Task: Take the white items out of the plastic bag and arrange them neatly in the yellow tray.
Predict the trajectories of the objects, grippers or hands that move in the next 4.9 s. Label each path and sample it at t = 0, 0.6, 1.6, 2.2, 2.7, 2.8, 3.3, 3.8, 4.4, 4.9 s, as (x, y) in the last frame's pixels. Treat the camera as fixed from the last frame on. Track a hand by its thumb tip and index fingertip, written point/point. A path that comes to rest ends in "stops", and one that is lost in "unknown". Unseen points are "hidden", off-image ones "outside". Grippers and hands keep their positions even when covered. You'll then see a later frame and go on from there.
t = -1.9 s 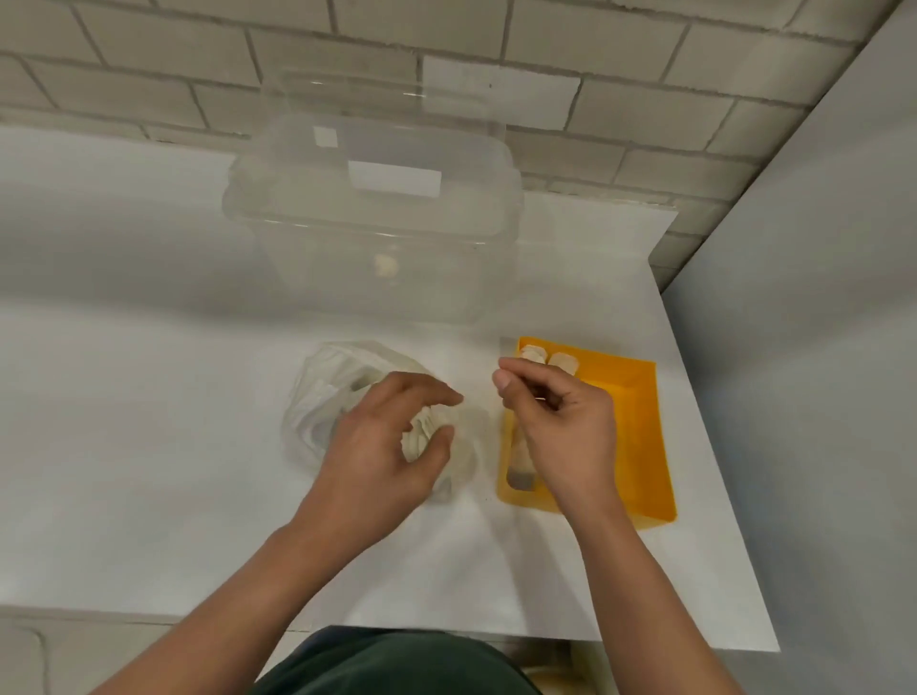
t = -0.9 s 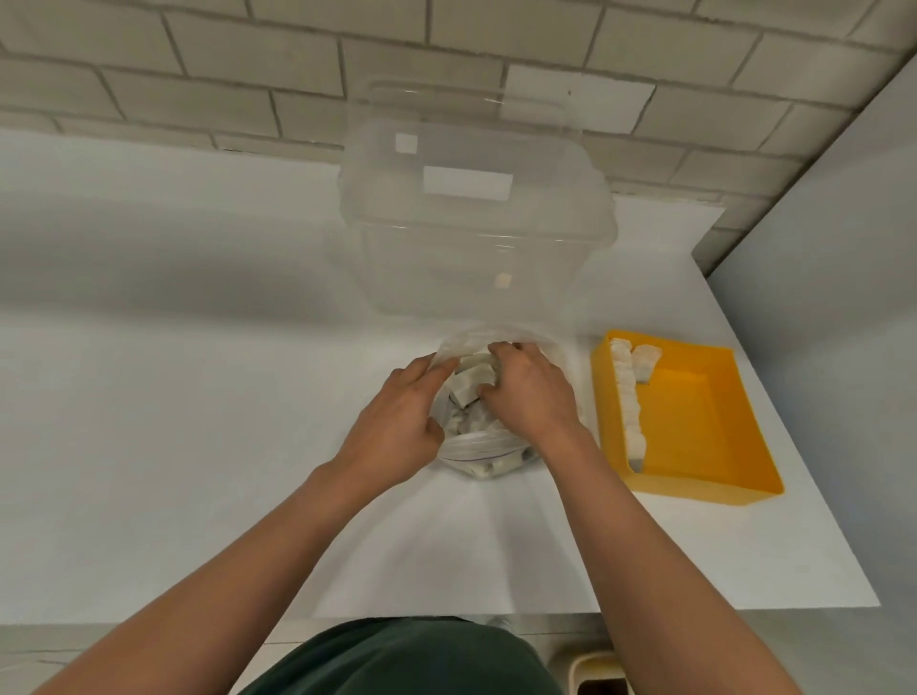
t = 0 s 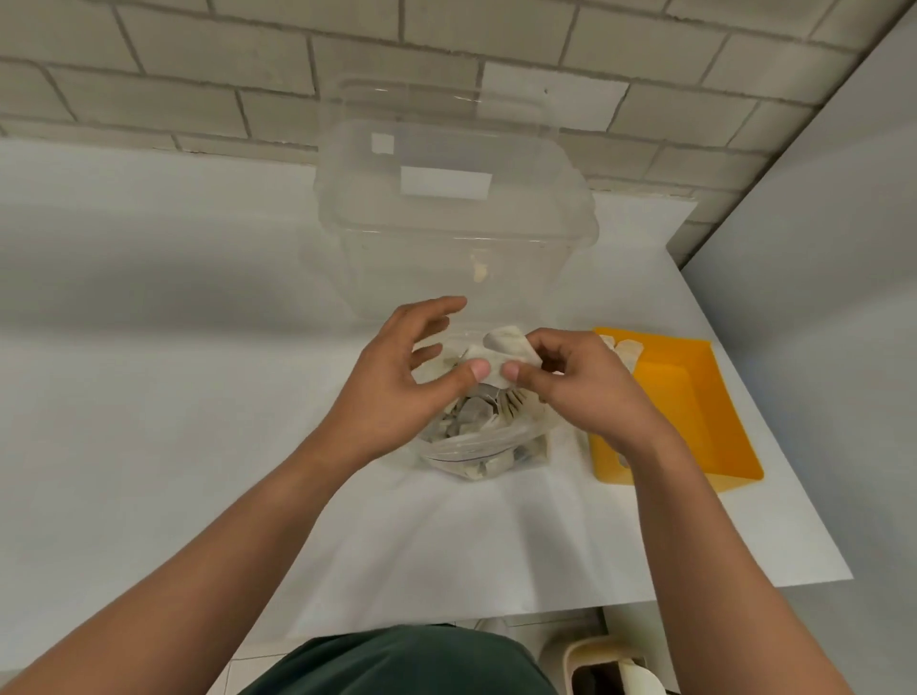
small bunch of white sachets: (502, 355) (468, 361) (466, 383) (517, 372) (522, 373) (521, 373) (531, 369) (554, 361) (580, 377) (586, 378)
white sachet: hidden hidden hidden (545, 374) (662, 346) (653, 359) (627, 362) (644, 360) hidden hidden
left hand: (487, 364)/(466, 302) (483, 386)/(495, 368) (474, 368)/(499, 370) (528, 360)/(547, 357) (526, 361)/(538, 371) (525, 360)/(534, 371) (535, 368)/(544, 364) (560, 359)/(563, 353) (600, 373)/(600, 362) (604, 372)/(609, 363)
right hand: (505, 364)/(505, 368) (485, 366)/(493, 354) (497, 368)/(496, 371) (555, 378)/(555, 374) (673, 352)/(674, 348) (663, 360)/(665, 357) (622, 381)/(635, 368) (654, 343)/(651, 339) (631, 341)/(622, 337) (626, 360)/(625, 356)

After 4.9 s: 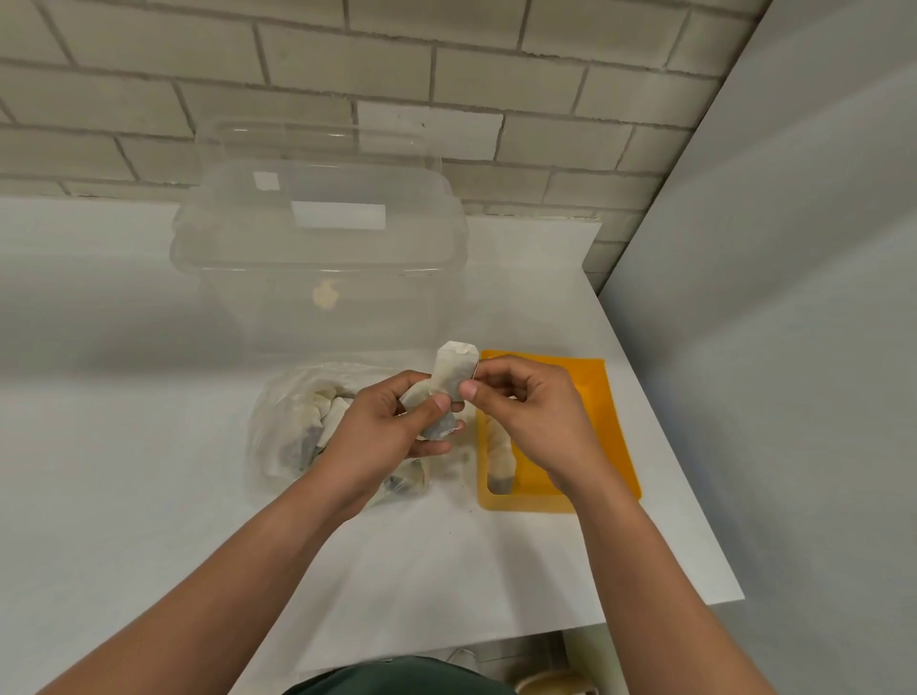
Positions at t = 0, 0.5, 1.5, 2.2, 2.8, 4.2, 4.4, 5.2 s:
small bunch of white sachets: (427, 406) (426, 398) (435, 405) (471, 417) (527, 412) (522, 397) stops
white sachet: (454, 370) (534, 376) (522, 390) hidden hidden hidden hidden hidden
left hand: (446, 398)/(455, 389) (435, 414)/(436, 385) (429, 406)/(432, 382) (457, 399)/(465, 391) (521, 484)/(492, 399) (490, 469)/(487, 412) (354, 428)/(354, 407) (280, 477)/(313, 414)
right hand: (468, 385)/(468, 381) (545, 382)/(548, 376) (528, 374)/(530, 364) (498, 423)/(496, 414) (536, 397)/(534, 394) (525, 393)/(536, 380) (447, 407)/(450, 395) (376, 466)/(356, 436)

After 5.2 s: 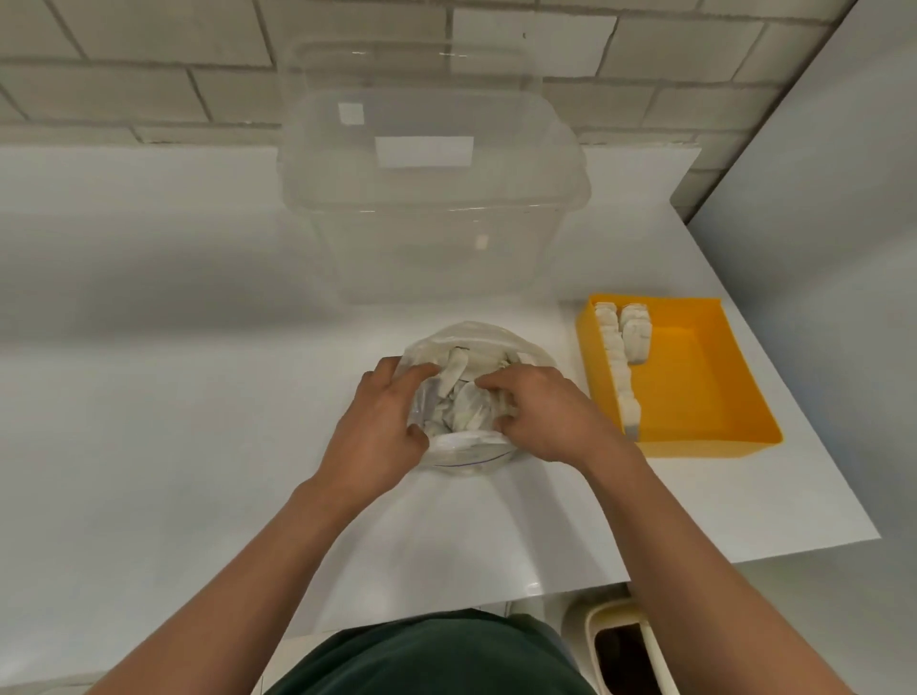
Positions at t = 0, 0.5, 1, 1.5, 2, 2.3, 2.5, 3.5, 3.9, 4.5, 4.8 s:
white sachet: hidden hidden hidden hidden hidden (493, 340) (517, 335) (638, 352) (635, 351) hidden hidden
white sachet: hidden (463, 413) (475, 367) (457, 346) (459, 350) (459, 348) (470, 343) (542, 337) (570, 344) (628, 342) (647, 354)
left hand: (410, 429)/(435, 365) (423, 430)/(440, 375) (459, 384)/(456, 321) (462, 358)/(470, 339) (468, 363)/(473, 347) (473, 363)/(479, 345) (477, 363)/(495, 344) (550, 356)/(553, 338) (579, 363)/(580, 349) (631, 362)/(613, 323) (646, 380)/(621, 331)
right hand: (505, 416)/(476, 387) (475, 413)/(465, 399) (484, 367)/(477, 350) (485, 349)/(485, 312) (490, 332)/(489, 319) (499, 353)/(499, 350) (524, 345)/(525, 347) (637, 365)/(649, 350) (636, 363)/(645, 356) (654, 352)/(646, 330) (656, 357)/(652, 354)

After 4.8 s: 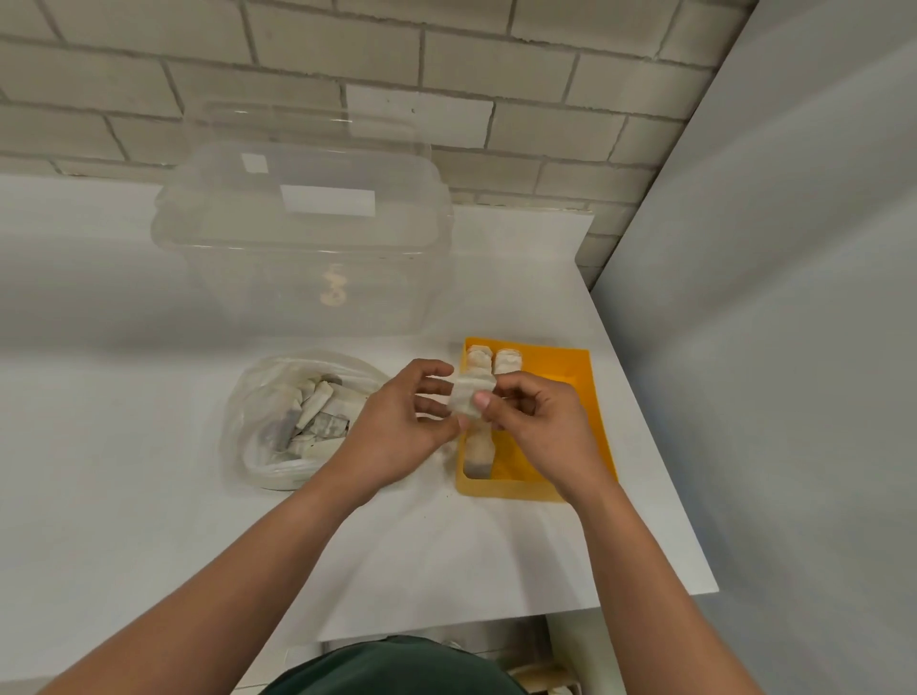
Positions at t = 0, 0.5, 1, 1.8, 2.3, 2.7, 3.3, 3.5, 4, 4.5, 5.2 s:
white sachet: (471, 393) (512, 401) (505, 401) (488, 398) stops
bunch of white sachets: hidden hidden hidden hidden hidden (293, 388) (273, 386) (258, 389) (277, 394) (250, 378) (245, 373)
left hand: (470, 417)/(455, 370) (489, 481)/(476, 408) (487, 483)/(479, 419) (266, 421)/(259, 402) (244, 416)/(273, 370) (230, 421)/(266, 356) (240, 403)/(258, 354) (229, 404)/(259, 361) (226, 401)/(253, 358) (259, 390)/(257, 326) (253, 382)/(277, 360)
right hand: (481, 396)/(477, 393) (518, 400)/(516, 401) (499, 417)/(511, 406) (328, 414)/(320, 406) (331, 407)/(328, 379) (256, 410)/(307, 387) (264, 409)/(279, 395) (269, 411)/(275, 404) (283, 393)/(281, 382) (259, 380)/(251, 370) (290, 349)/(283, 332)

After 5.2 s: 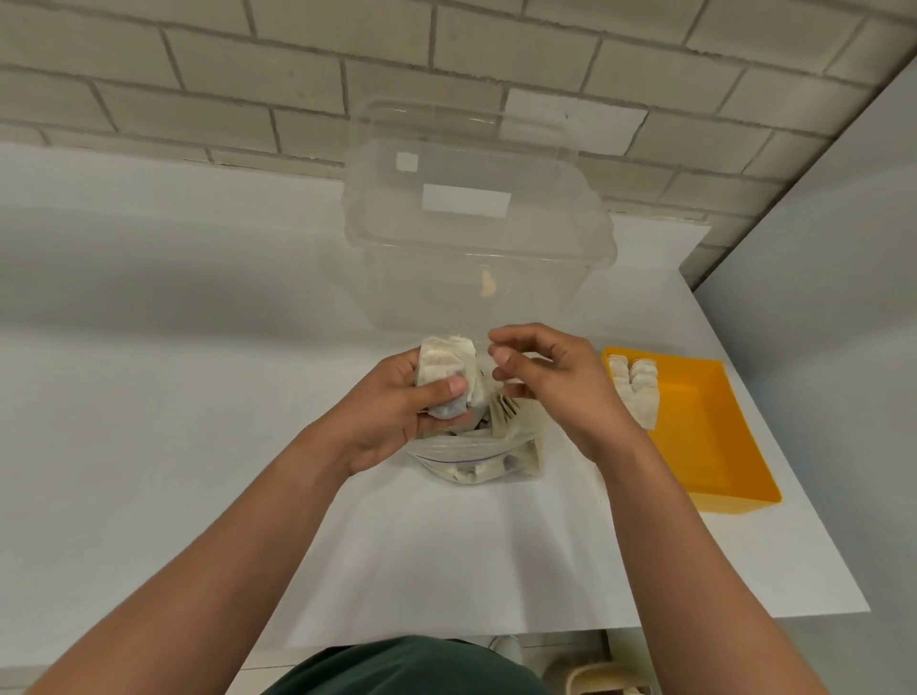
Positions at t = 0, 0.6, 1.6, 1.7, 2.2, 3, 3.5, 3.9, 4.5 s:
bunch of white sachets: (449, 374) (462, 362) (555, 372) (562, 372) (611, 391) (579, 389) (579, 397) (602, 393) (610, 394)
white sachet: hidden hidden (594, 366) (603, 361) (645, 365) (651, 417) (646, 413) (683, 420) hidden
left hand: (463, 384)/(473, 362) (478, 369)/(490, 354) (564, 382)/(580, 362) (570, 383)/(589, 359) (608, 400)/(632, 380) (601, 397)/(597, 402) (596, 407)/(596, 403) (626, 412)/(621, 387) (632, 414)/(627, 384)
right hand: (498, 354)/(491, 337) (522, 375)/(519, 360) (594, 359)/(589, 348) (605, 355)/(604, 346) (649, 359)/(644, 353) (659, 416)/(652, 419) (639, 427)/(656, 418) (680, 378)/(674, 374) (661, 382)/(662, 369)

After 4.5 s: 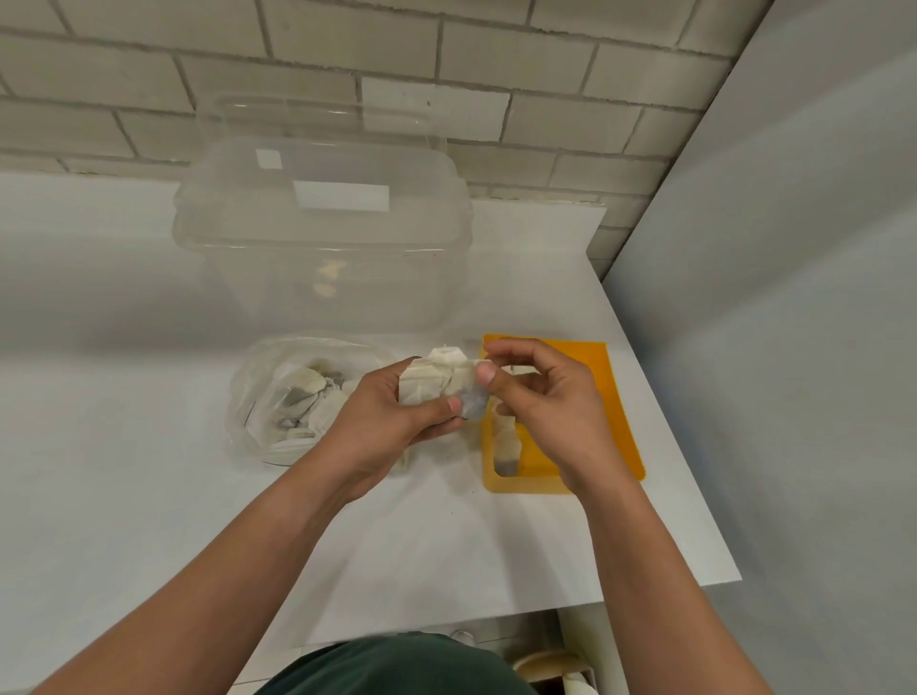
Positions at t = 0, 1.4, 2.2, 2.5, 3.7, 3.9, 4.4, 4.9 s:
bunch of white sachets: (437, 383) (411, 369) (429, 381) (440, 378) (417, 373) (415, 374) (414, 375) (422, 378)
white sachet: (471, 390) (531, 411) (529, 412) hidden hidden hidden hidden hidden
left hand: (460, 402)/(462, 371) (430, 379)/(435, 370) (449, 392)/(454, 375) (457, 391)/(466, 371) (432, 394)/(442, 374) (430, 395)/(437, 372) (430, 392)/(437, 375) (437, 395)/(445, 385)
right hand: (483, 367)/(486, 354) (529, 417)/(538, 413) (522, 359)/(520, 358) (473, 371)/(473, 367) (547, 418)/(548, 423) (533, 426)/(538, 428) (522, 428)/(544, 427) (536, 404)/(552, 400)

